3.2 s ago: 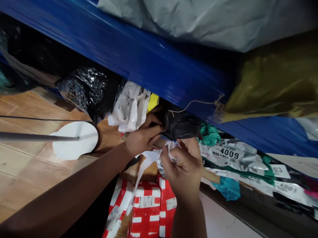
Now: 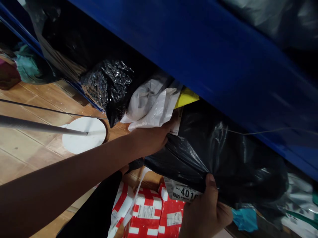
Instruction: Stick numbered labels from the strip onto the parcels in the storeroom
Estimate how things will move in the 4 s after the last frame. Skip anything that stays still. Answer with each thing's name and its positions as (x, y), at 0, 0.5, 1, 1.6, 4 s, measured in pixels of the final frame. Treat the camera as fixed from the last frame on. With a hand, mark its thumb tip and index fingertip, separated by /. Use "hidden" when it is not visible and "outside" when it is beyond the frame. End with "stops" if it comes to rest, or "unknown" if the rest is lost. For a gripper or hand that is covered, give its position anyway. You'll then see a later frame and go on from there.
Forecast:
strip of numbered labels: (181, 192) (142, 196) (158, 203) (184, 214) (161, 180)
black plastic parcel: (224, 155) (205, 155) (203, 139) (203, 139) (215, 161)
white plastic parcel: (157, 111) (152, 106) (162, 111) stops
left hand: (169, 133)/(180, 117) (166, 131)/(176, 105) (180, 132)/(180, 118) (207, 209)/(193, 190) (171, 130)/(179, 119)
right hand: (210, 173)/(207, 175) (163, 143)/(157, 141) unknown

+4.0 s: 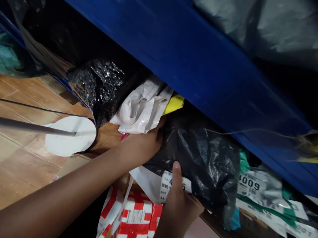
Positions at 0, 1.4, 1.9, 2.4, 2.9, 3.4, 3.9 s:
strip of numbered labels: (149, 182) hidden hidden (171, 200) (195, 185) (213, 213) (195, 206)
black plastic parcel: (201, 162) (156, 144) hidden hidden hidden hidden hidden
green plastic parcel: (243, 162) (243, 162) (243, 162) (243, 162) (242, 164) (238, 162) (222, 148)
left hand: (161, 131)/(169, 120) (154, 160)/(149, 139) unknown
right hand: (177, 164)/(190, 165) (139, 154)/(164, 129) unknown

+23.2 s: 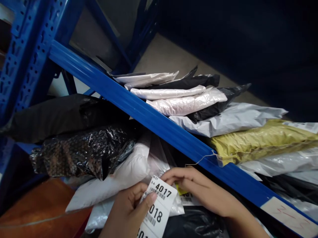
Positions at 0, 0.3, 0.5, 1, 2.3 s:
strip of numbered labels: (155, 215) (165, 225) (175, 229) (156, 209) hidden
label 4017: (161, 190) (175, 207) (181, 212) (154, 188) (158, 187)
left hand: (157, 192)/(157, 202) (155, 211)/(166, 219) unknown
right hand: (172, 186)/(160, 190) (169, 204)/(175, 213) (182, 215)/(189, 232) (155, 184)/(156, 185) (162, 174)/(156, 159)

